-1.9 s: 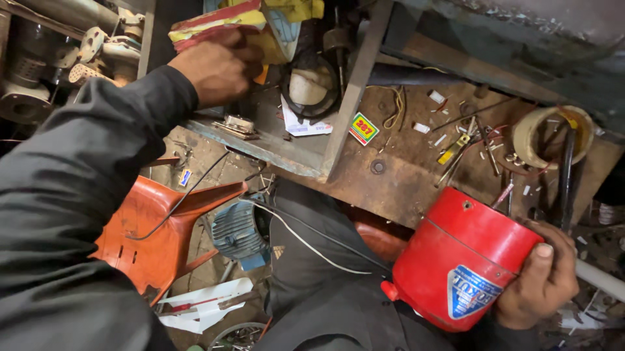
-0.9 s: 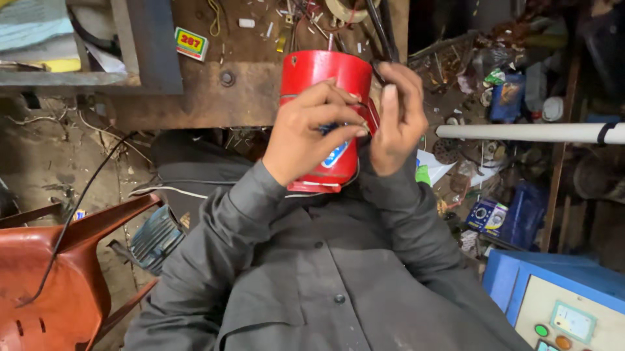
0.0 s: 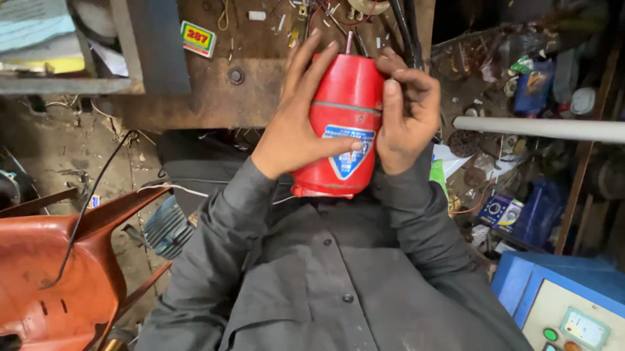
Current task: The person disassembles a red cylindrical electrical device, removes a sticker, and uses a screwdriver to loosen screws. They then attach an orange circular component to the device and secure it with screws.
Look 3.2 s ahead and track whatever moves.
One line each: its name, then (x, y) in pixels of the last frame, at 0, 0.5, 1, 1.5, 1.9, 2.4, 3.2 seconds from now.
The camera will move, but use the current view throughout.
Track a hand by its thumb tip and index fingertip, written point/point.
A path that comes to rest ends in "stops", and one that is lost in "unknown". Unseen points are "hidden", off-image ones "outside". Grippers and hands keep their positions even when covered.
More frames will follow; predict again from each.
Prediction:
red cylindrical motor with blue sticker: (340, 127) (341, 115) (339, 120) (335, 126) (330, 128) (341, 130) (328, 143)
left hand: (354, 147)/(330, 47) (353, 138)/(332, 45) (355, 134)/(329, 47) (353, 131)/(324, 44) (351, 133)/(323, 44) (355, 132)/(327, 56) (322, 183)/(286, 120)
right hand: (394, 87)/(401, 78) (391, 77)/(399, 68) (388, 75)/(396, 66) (391, 93)/(402, 84) (371, 97)/(377, 86) (378, 96)/(384, 85) (389, 119)/(389, 112)

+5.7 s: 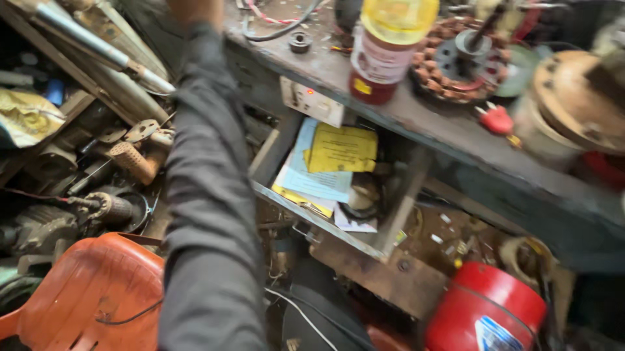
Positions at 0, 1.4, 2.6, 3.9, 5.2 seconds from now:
left hand: (230, 21)/(226, 21) outside outside outside outside/(509, 311)

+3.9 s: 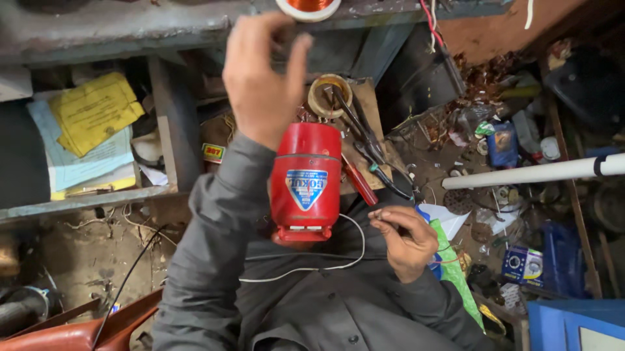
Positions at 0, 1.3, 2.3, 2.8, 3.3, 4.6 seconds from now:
small metal screw: (376, 214) (313, 162) (317, 168) (318, 169) hidden hidden
left hand: (306, 45)/(290, 31) (314, 196)/(280, 128) (320, 191)/(287, 130) (328, 200)/(291, 140) (323, 238)/(305, 157) (330, 239)/(298, 160)
right hand: (377, 220)/(383, 217) (319, 165)/(319, 161) (326, 168)/(321, 164) (332, 169)/(321, 163) (330, 165)/(326, 160) (315, 170)/(335, 165)

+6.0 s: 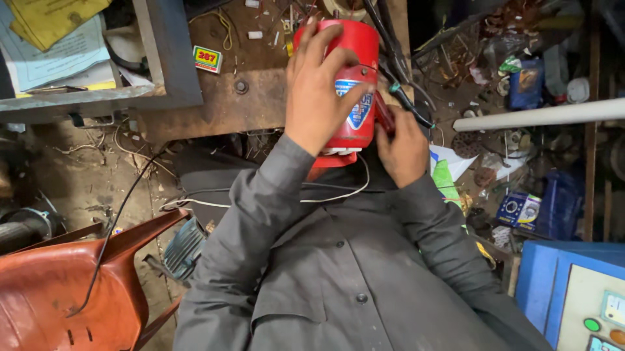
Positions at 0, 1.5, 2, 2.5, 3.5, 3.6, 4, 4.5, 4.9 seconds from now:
red-handled screwdriver: (382, 109) (463, 73) (473, 32) (465, 25) (469, 40) (467, 34) (471, 35) (473, 65) (469, 72)
small metal screw: (364, 70) (351, 58) (360, 63) (355, 68) (367, 68) (367, 63) (365, 69) (360, 73) (358, 69)
left hand: (368, 88)/(352, 63) (370, 78)/(352, 18) (373, 77)/(355, 12) (374, 76)/(354, 13) (372, 81)/(356, 22) (372, 81)/(356, 21) (374, 83)/(357, 21) stops
right hand: (381, 126)/(392, 108) (498, 89)/(568, 57) (482, 33)/outside (485, 11)/outside (477, 16)/outside (473, 19)/outside (487, 21)/outside (496, 66)/(547, 30) (488, 72)/(526, 46)

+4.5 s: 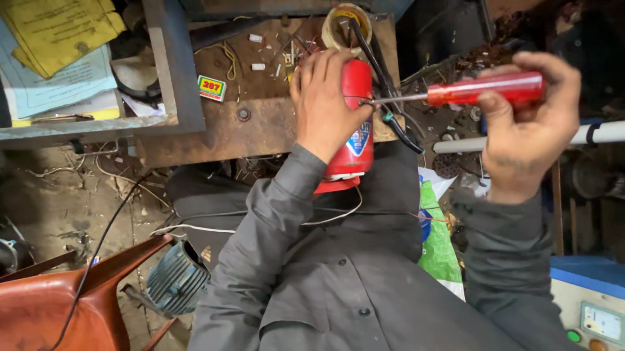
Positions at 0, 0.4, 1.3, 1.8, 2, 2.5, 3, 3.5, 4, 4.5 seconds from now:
red cylindrical motor with blue sticker: (344, 119) (346, 121) (347, 118) (347, 115) (346, 111) (345, 107) (295, 114) (315, 98) (280, 91) (284, 101)
red-handled screwdriver: (459, 94) (458, 101) (452, 94) (454, 84) (453, 89) (455, 90) (368, 115) (387, 133) (373, 121) (362, 109)
small metal screw: (362, 102) (365, 103) (365, 97) (368, 98) (369, 98) (373, 97) (299, 96) hidden hidden hidden
left hand: (370, 106)/(350, 55) (372, 107)/(352, 55) (372, 107)/(353, 50) (377, 109)/(344, 44) (376, 108)/(342, 44) (378, 108)/(343, 45) (322, 151)/(260, 102) (289, 166)/(279, 149) (204, 153)/(202, 136) (206, 152)/(187, 131)
right hand: (480, 94)/(521, 65) (475, 101)/(506, 80) (477, 105)/(473, 81) (490, 85)/(444, 75) (481, 98)/(448, 81) (457, 103)/(452, 77) (376, 138)/(375, 104) (392, 147)/(398, 127) (374, 135)/(380, 111) (365, 107)/(364, 82)

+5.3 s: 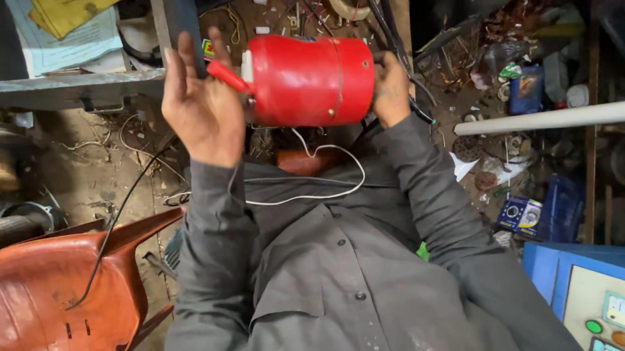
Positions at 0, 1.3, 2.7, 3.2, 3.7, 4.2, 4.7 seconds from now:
red cylindrical motor with blue sticker: (308, 81) (289, 74) (295, 62) (293, 65) (290, 67) stops
left hand: (163, 66)/(181, 47) (224, 53)/(187, 40) (336, 51)/(327, 24) (334, 52)/(324, 25) (332, 51)/(322, 25) stops
right hand: (364, 66)/(365, 58) (372, 70)/(357, 78) (361, 84)/(357, 84) (386, 76)/(360, 108) (366, 77)/(354, 99) (360, 89)/(359, 76) (379, 70)/(359, 82)

